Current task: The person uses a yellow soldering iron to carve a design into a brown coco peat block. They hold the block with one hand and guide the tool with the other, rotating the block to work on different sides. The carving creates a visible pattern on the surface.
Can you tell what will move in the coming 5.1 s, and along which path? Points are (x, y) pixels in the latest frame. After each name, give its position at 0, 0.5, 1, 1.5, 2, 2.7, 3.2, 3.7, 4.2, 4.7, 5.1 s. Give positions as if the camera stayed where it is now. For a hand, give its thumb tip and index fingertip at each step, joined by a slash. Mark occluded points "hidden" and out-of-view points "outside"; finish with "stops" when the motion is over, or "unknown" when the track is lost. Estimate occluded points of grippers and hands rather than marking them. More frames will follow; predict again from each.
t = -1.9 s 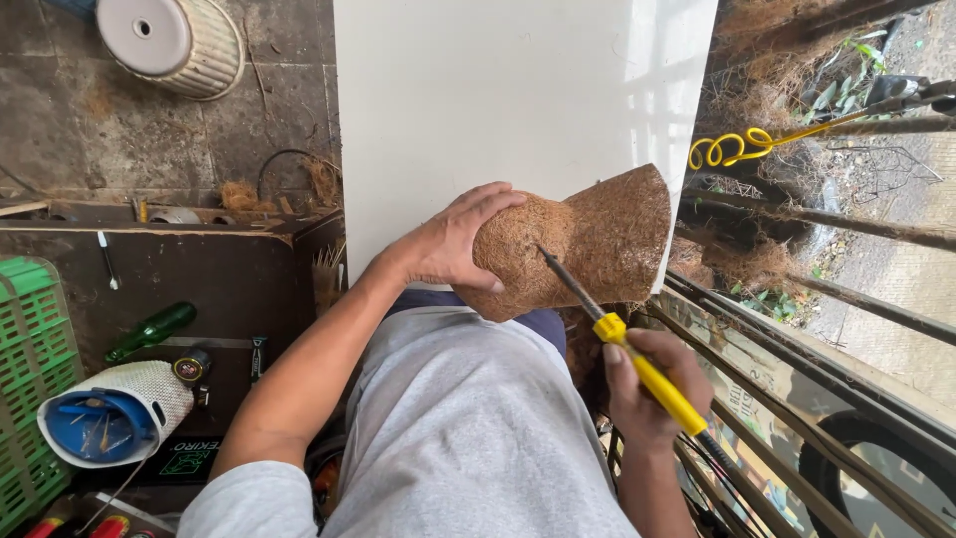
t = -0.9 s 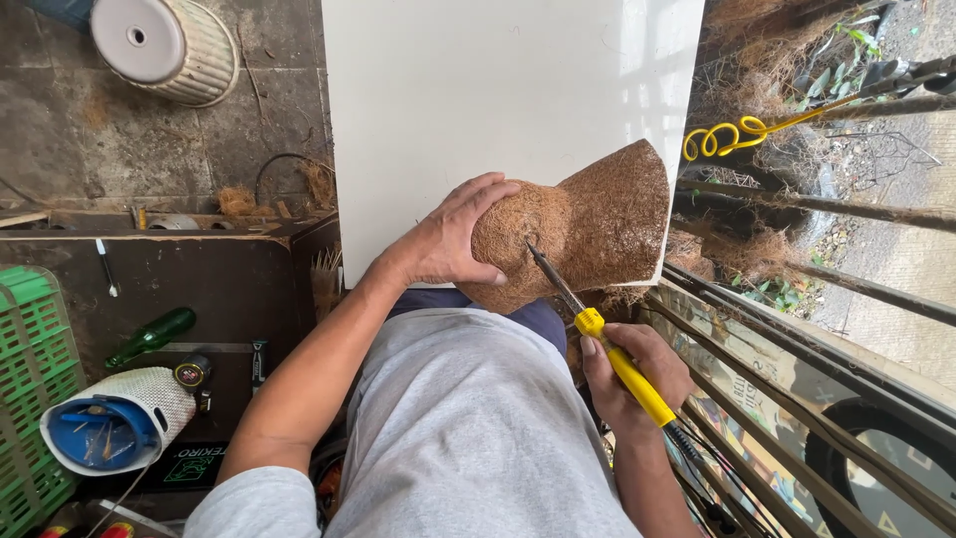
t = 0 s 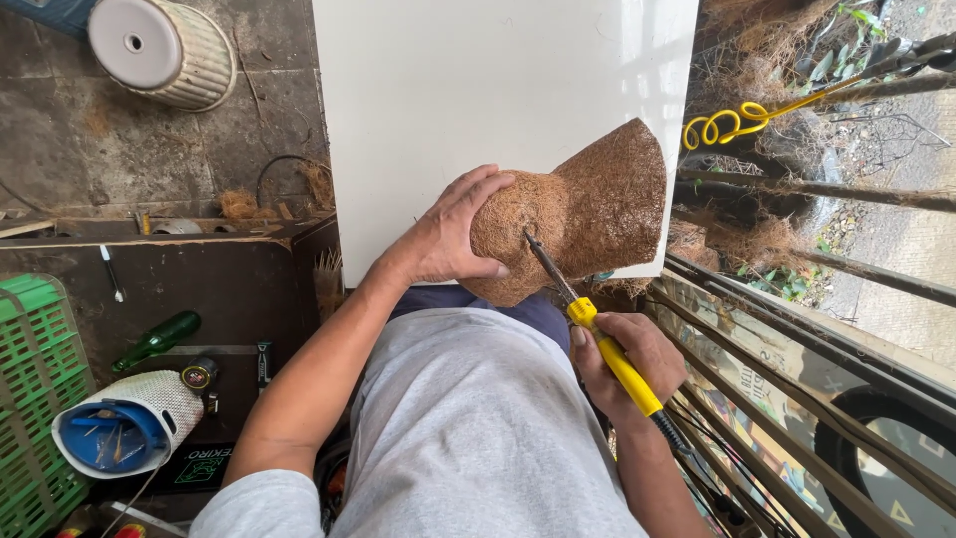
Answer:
brown coco fiber cap: (568, 221) (568, 217) (568, 219) (566, 220) (566, 220) (566, 215) (564, 216) (528, 157) (514, 162) (501, 181) (492, 183)
yellow soldering iron: (589, 318) (585, 316) (584, 317) (584, 320) (581, 321) (581, 323) (580, 323) (613, 295) (611, 212) (583, 187) (613, 230)
left hand: (504, 272)/(512, 176) (507, 271)/(511, 174) (508, 271)/(510, 174) (507, 274)/(509, 177) (506, 276)/(509, 179) (509, 275)/(507, 181) (511, 277)/(505, 180) (522, 243)/(465, 164) (523, 244)/(464, 174) (484, 236)/(469, 199) (486, 226)/(451, 179)
right hand: (577, 333)/(597, 318) (570, 334)/(592, 318) (571, 333)/(590, 318) (570, 339)/(590, 323) (567, 339)/(589, 322) (567, 342)/(587, 324) (564, 341)/(584, 327) (616, 302)/(631, 292) (642, 220)/(628, 210) (609, 191)/(599, 179) (635, 239)/(628, 226)

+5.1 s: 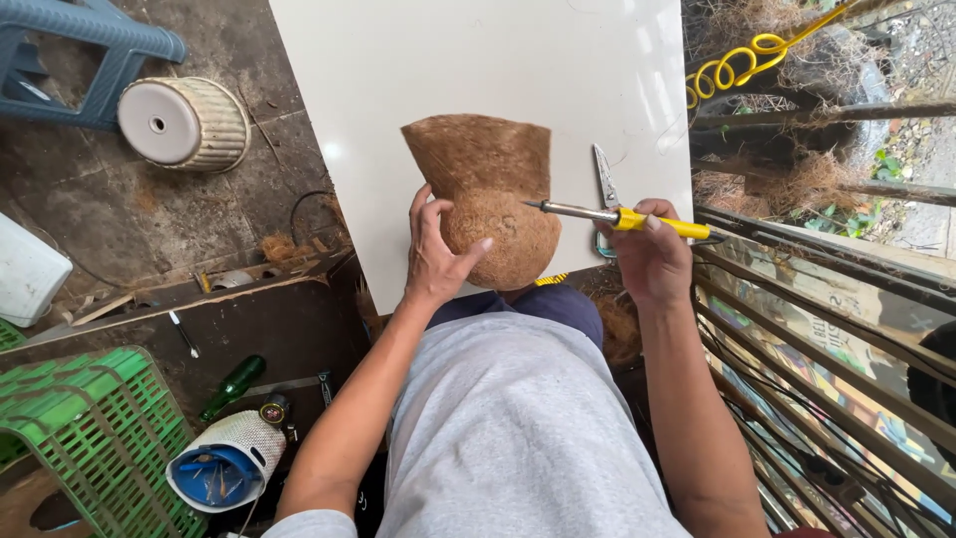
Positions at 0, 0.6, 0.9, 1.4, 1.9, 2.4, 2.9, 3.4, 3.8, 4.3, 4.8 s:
brown coco fiber cap: (490, 197) (479, 195) (509, 226) (489, 240) (564, 284) (545, 264) (538, 228) (500, 207) (503, 227) (484, 207) (488, 218)
yellow soldering iron: (623, 218) (615, 229) (607, 225) (620, 232) (700, 170) (578, 129) (715, 237) (654, 258) (672, 255) (704, 239) (686, 253)
left hand: (492, 242)/(450, 202) (477, 227)/(413, 191) (486, 248)/(467, 223) (424, 195)/(504, 212) (486, 219)/(565, 246) (533, 203)/(575, 223) (495, 241)/(524, 231) (482, 228)/(503, 202) (475, 235)/(508, 216) (446, 186)/(486, 200) (464, 182)/(427, 193)
right hand: (647, 224)/(638, 211) (643, 233)/(630, 222) (633, 227)/(619, 218) (645, 238)/(632, 223) (729, 187)/(705, 181) (614, 139)/(601, 130) (730, 252)/(753, 239) (664, 273)/(683, 254) (680, 275)/(698, 251) (722, 259)/(741, 234) (701, 274)/(717, 254)

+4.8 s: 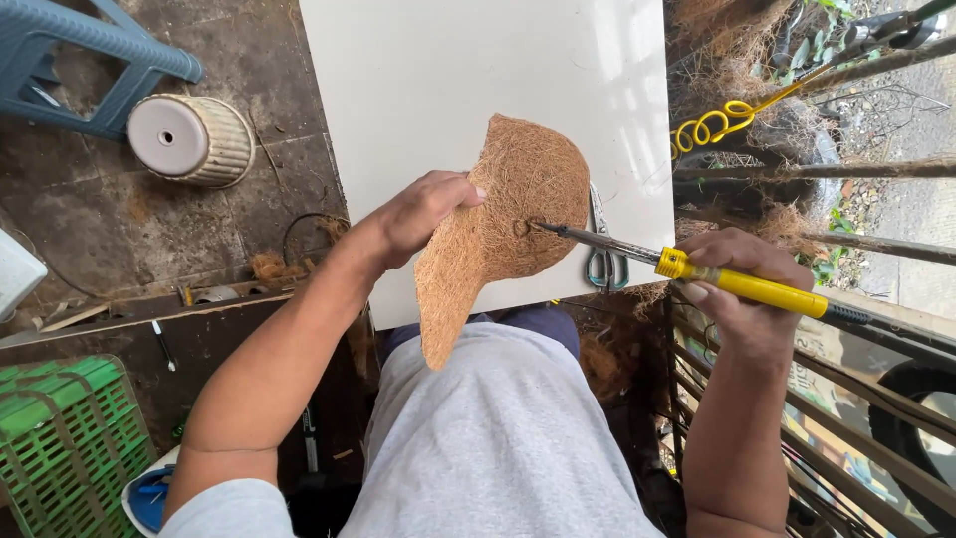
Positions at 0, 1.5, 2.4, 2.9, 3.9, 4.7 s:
brown coco fiber cap: (500, 224) (497, 232) (498, 236) (498, 240) (499, 244) (525, 225)
yellow soldering iron: (674, 263) (655, 280) (650, 284) (647, 287) (651, 290) (646, 297)
left hand: (482, 191)/(448, 198) (483, 204)/(450, 205) (486, 209)/(452, 212) (486, 214)/(455, 218) (486, 218)/(454, 225) (508, 250)/(506, 218)
right hand: (686, 282)/(700, 264) (664, 293)/(676, 277) (660, 295)/(670, 284) (655, 303)/(665, 290) (659, 303)/(667, 290) (645, 316)/(668, 300)

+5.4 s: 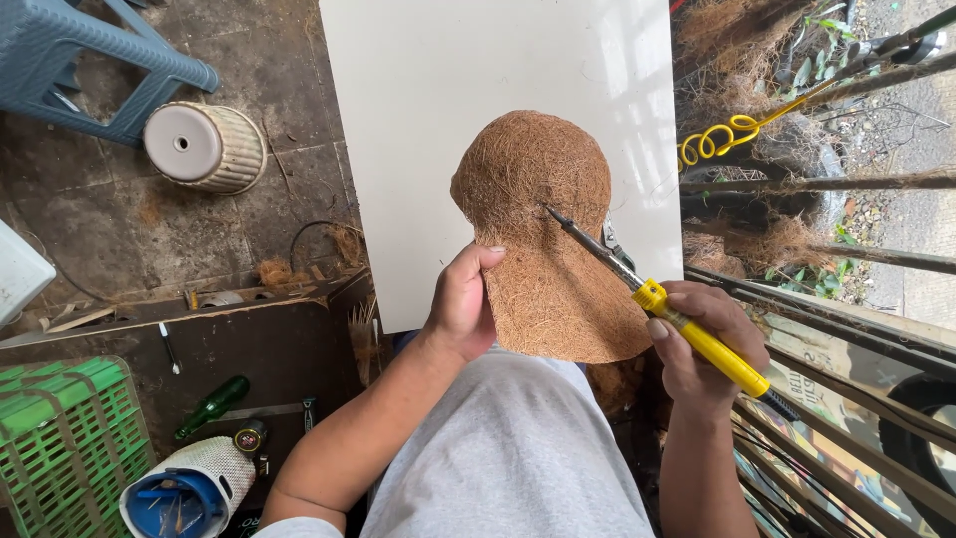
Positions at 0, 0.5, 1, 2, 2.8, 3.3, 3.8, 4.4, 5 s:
brown coco fiber cap: (545, 233) (543, 237) (542, 239) (539, 240) (523, 230) (509, 248) (498, 247) stops
yellow soldering iron: (654, 300) (651, 297) (654, 300) (652, 301) (681, 308) (672, 294) (684, 302) (664, 299) (660, 297)
left hand: (528, 249)/(529, 227) (523, 254)/(523, 233) (530, 254)/(532, 236) (520, 258)/(508, 255) (494, 259)/(502, 244) (471, 232)/(509, 244) (485, 198)/(454, 208) (504, 199)/(481, 203) (507, 200)/(480, 202)
right hand: (655, 315)/(675, 302) (654, 316)/(675, 301) (657, 320)/(677, 304) (660, 319)/(680, 303) (689, 329)/(713, 310) (678, 310)/(695, 296) (690, 330)/(706, 310) (675, 332)/(684, 305) (671, 329)/(676, 300)

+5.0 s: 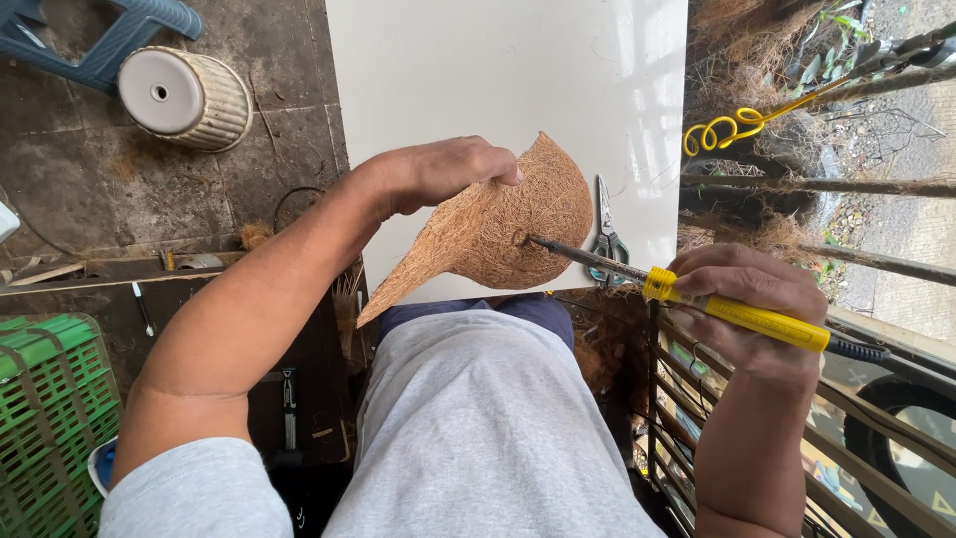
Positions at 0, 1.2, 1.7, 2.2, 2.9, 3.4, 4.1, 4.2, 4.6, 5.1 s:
brown coco fiber cap: (497, 230) (492, 242) (490, 247) (489, 239) (507, 191) (514, 198) (517, 208) (515, 208) (514, 201) (529, 203)
yellow soldering iron: (666, 285) (664, 281) (662, 283) (679, 259) (625, 267) (639, 267) (662, 264) (657, 262) (623, 263) (592, 271)
left hand: (514, 174)/(486, 174) (518, 189)/(498, 200) (515, 196)/(499, 204) (506, 190)/(500, 213) (465, 194)/(482, 176) (471, 213)/(464, 214) (491, 213)/(485, 210) (495, 213)/(504, 193) (507, 212)/(498, 207) (509, 214)/(502, 218)
right hand: (675, 319)/(683, 289) (671, 309)/(680, 286) (673, 310)/(680, 286) (700, 275)/(705, 249) (636, 286)/(655, 267) (653, 285)/(671, 265) (667, 278)/(689, 264) (663, 278)/(682, 262) (627, 275)/(641, 262) (588, 287)/(609, 272)

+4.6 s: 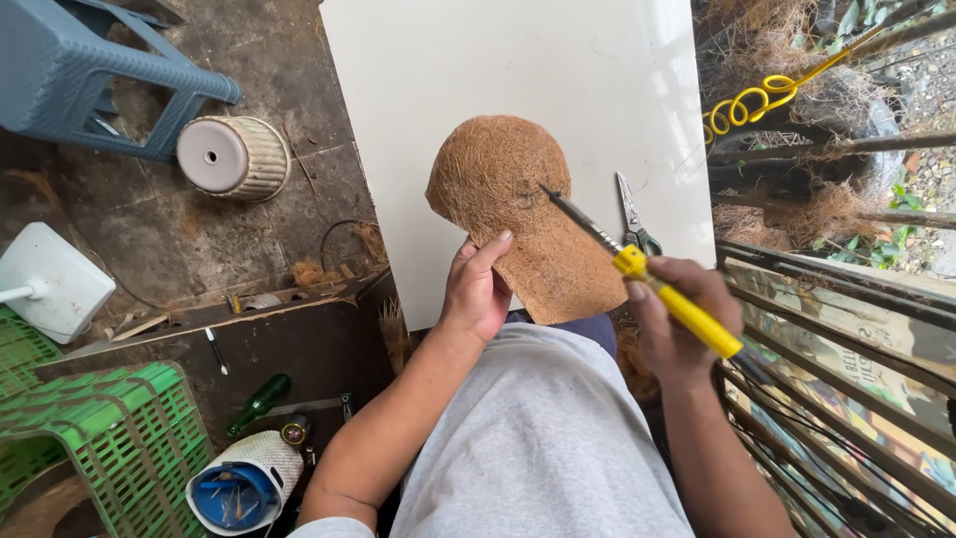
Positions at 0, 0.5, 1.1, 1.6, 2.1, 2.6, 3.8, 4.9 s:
brown coco fiber cap: (520, 217) (536, 215) stops
yellow soldering iron: (633, 266) (602, 278) (604, 274) (620, 272) (613, 269) (611, 267) (603, 276) (604, 276)
left hand: (514, 228)/(504, 224) (518, 229)/(512, 234) (522, 223)/(506, 237) stops
right hand: (639, 278)/(652, 263) (600, 294)/(620, 277) (604, 291)/(624, 274) (625, 284)/(647, 270) (617, 280)/(640, 265) (615, 279)/(640, 264) (600, 292)/(626, 276) (602, 291)/(629, 277)

